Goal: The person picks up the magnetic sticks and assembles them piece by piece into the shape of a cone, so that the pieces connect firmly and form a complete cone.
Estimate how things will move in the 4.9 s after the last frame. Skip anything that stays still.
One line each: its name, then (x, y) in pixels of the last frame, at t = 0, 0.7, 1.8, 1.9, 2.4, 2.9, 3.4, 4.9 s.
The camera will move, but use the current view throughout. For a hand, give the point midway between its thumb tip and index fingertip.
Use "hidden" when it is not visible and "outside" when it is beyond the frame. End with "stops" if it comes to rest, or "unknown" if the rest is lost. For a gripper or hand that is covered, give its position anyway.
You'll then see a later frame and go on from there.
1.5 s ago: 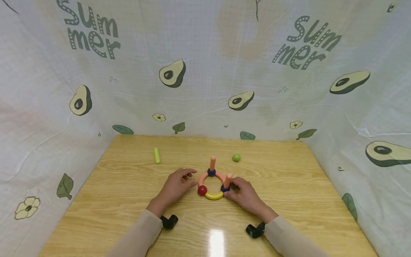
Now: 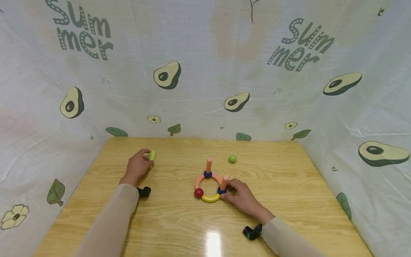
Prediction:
lime green magnetic stick: (152, 156) (154, 153) (196, 182) (198, 183) stops
left hand: (150, 158) (152, 158) (198, 186) (199, 187) (203, 195) stops
right hand: (221, 194) (221, 193) (221, 194) (221, 193) (221, 194) (221, 196) (221, 198) (231, 176)

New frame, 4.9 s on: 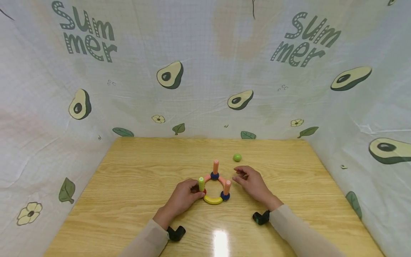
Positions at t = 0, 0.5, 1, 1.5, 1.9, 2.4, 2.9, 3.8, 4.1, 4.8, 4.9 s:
green magnetic ball: (238, 158) (237, 158) (237, 159) (236, 157) (231, 153) (218, 156) (217, 158) (216, 159) (215, 160) (212, 166) (212, 167)
left hand: (206, 194) (206, 194) (206, 194) (205, 194) (206, 194) (206, 194) (205, 194) (203, 186) (205, 185) (209, 182) (209, 182)
right hand: (236, 175) (240, 156) (239, 159) (238, 158) (233, 154) (219, 157) (216, 159) (217, 159) (216, 161) (213, 168) (213, 169)

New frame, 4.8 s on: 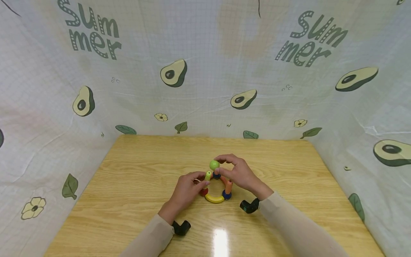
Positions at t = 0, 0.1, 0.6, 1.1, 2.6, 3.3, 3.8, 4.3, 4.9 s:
orange magnetic stick: (229, 187) (229, 187) (229, 187) (229, 187) (228, 187) (222, 182) stops
left hand: (211, 181) (211, 181) (211, 180) (211, 181) (216, 167) (217, 168) (219, 170) stops
right hand: (216, 167) (215, 168) (215, 170) (214, 170) (232, 182) (221, 181) stops

